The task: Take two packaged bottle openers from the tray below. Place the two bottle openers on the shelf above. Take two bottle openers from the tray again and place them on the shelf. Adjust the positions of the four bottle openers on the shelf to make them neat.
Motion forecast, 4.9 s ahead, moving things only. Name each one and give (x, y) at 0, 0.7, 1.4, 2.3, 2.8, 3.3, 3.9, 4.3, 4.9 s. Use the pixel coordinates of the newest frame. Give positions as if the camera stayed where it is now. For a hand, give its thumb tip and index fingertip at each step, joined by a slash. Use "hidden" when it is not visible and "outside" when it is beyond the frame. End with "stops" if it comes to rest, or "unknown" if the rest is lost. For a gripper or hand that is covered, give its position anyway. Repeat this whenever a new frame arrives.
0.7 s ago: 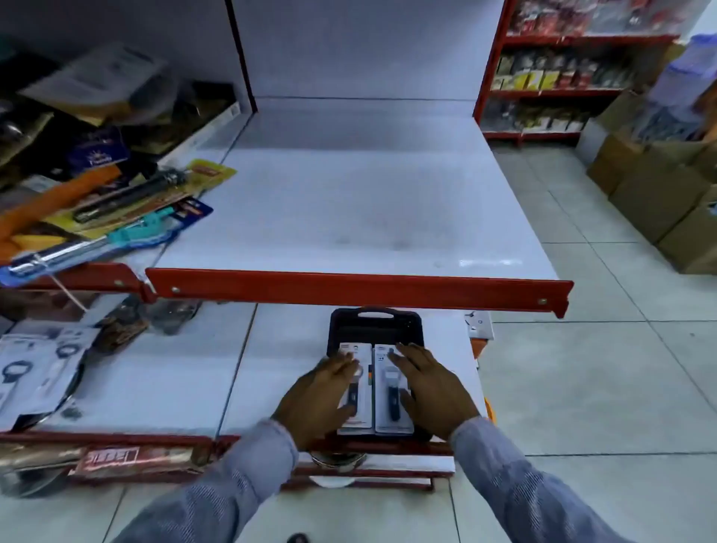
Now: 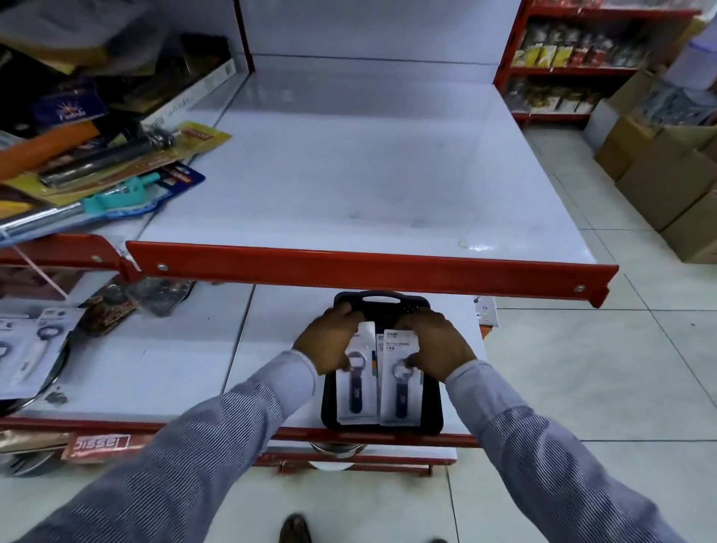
packaged dark bottle opener: (356, 376) (316, 198) (318, 201) (324, 200) stops
packaged dark bottle opener: (401, 378) (493, 169) (391, 206) stops
packaged white bottle opener: hidden (365, 381) (365, 381) (365, 381) (359, 377) (361, 359) (456, 157) (445, 198) (452, 215)
packaged white bottle opener: hidden (404, 382) (404, 382) (404, 382) (399, 378) (421, 341) (591, 132) (530, 192) (543, 215)
left hand: (348, 368)/(364, 319) (285, 120)/(255, 44) (324, 170)/(319, 142) (370, 372)/(377, 333) (352, 395)/(357, 326) (348, 358)/(367, 351) (443, 86)/(447, 52) (443, 154)/(427, 130) (454, 232)/(450, 184)
right hand: (409, 363)/(396, 330) (550, 33)/outside (406, 156)/(405, 140) (422, 371)/(394, 346) (404, 370)/(396, 322) (417, 344)/(403, 336) (590, 32)/(561, 20) (511, 145)/(509, 131) (509, 240)/(495, 194)

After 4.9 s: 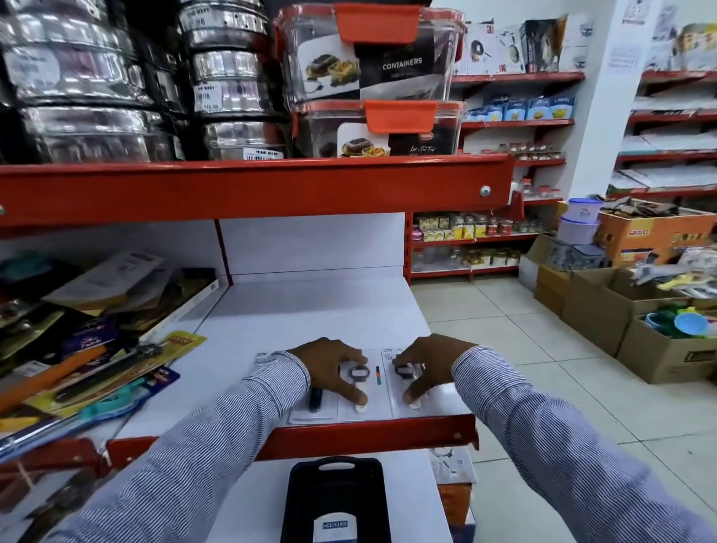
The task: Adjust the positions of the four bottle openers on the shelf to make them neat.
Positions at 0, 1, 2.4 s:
left hand: (364, 399)/(364, 359) (334, 390)/(339, 342) (275, 417)/(294, 367)
right hand: (403, 401)/(396, 363) (401, 411)/(374, 365) (402, 417)/(366, 378)

